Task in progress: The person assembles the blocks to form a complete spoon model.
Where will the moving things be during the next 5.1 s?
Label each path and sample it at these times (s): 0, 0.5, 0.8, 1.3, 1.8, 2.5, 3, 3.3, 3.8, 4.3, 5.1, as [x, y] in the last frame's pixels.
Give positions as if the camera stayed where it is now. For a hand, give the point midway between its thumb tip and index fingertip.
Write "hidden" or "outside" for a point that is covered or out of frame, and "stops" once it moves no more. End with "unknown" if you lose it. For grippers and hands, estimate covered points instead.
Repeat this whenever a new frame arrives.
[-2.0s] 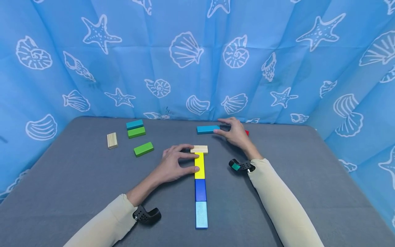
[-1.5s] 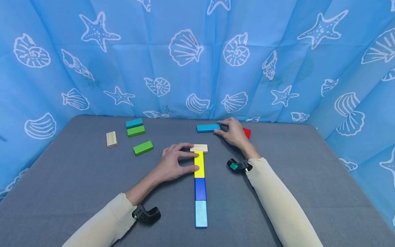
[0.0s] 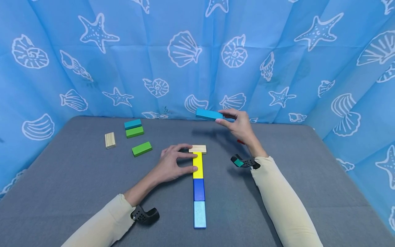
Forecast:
long light-blue block: [209, 115] [208, 116] [205, 119] [200, 129] [197, 138] [198, 140] stops
right hand: [221, 117] [220, 119] [217, 122] [212, 131] [209, 139] [208, 141] [208, 141] [208, 141] [209, 142] [209, 141] [233, 126]

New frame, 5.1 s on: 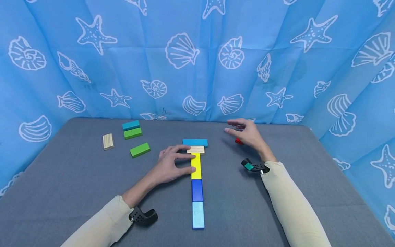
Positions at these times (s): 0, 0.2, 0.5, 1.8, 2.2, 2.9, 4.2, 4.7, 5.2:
red block: [239, 141] [239, 141] [241, 136] [232, 132] [218, 132] [207, 131] stops
right hand: [231, 127] [240, 129] [243, 132] [234, 132] [221, 132] [208, 132] [209, 131] [209, 136] [208, 140]

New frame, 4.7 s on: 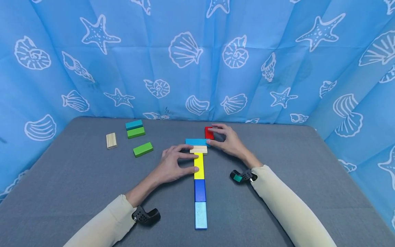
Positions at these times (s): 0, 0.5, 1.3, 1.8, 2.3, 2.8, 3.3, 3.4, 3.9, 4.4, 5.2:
left hand: [202, 163] [202, 163] [202, 163] [202, 163] [202, 163] [200, 158] [171, 134] [163, 130] [123, 125] [115, 137] [114, 136]

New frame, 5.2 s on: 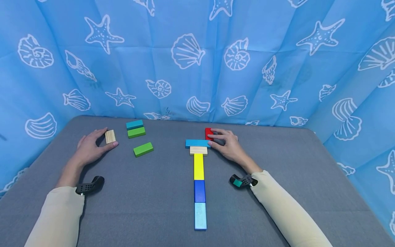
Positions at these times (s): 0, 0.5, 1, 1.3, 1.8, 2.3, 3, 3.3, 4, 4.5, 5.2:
natural wood block: [110, 137] [110, 137] [110, 137] [111, 137] [110, 135] [123, 123] [155, 129] [166, 131] [184, 130] stops

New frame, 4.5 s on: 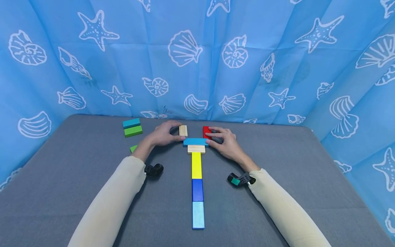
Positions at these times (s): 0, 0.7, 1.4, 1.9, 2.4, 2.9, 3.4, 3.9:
left hand: [187, 131] [186, 131] [186, 130] [179, 132] [159, 133] [151, 140] [150, 144] [148, 145]

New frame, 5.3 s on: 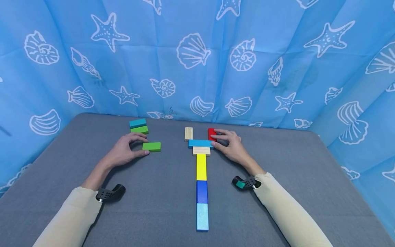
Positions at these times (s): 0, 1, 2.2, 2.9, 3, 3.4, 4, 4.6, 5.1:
green block: [152, 146] [169, 143] [200, 134] stops
left hand: [152, 147] [168, 144] [197, 134] [202, 135] stops

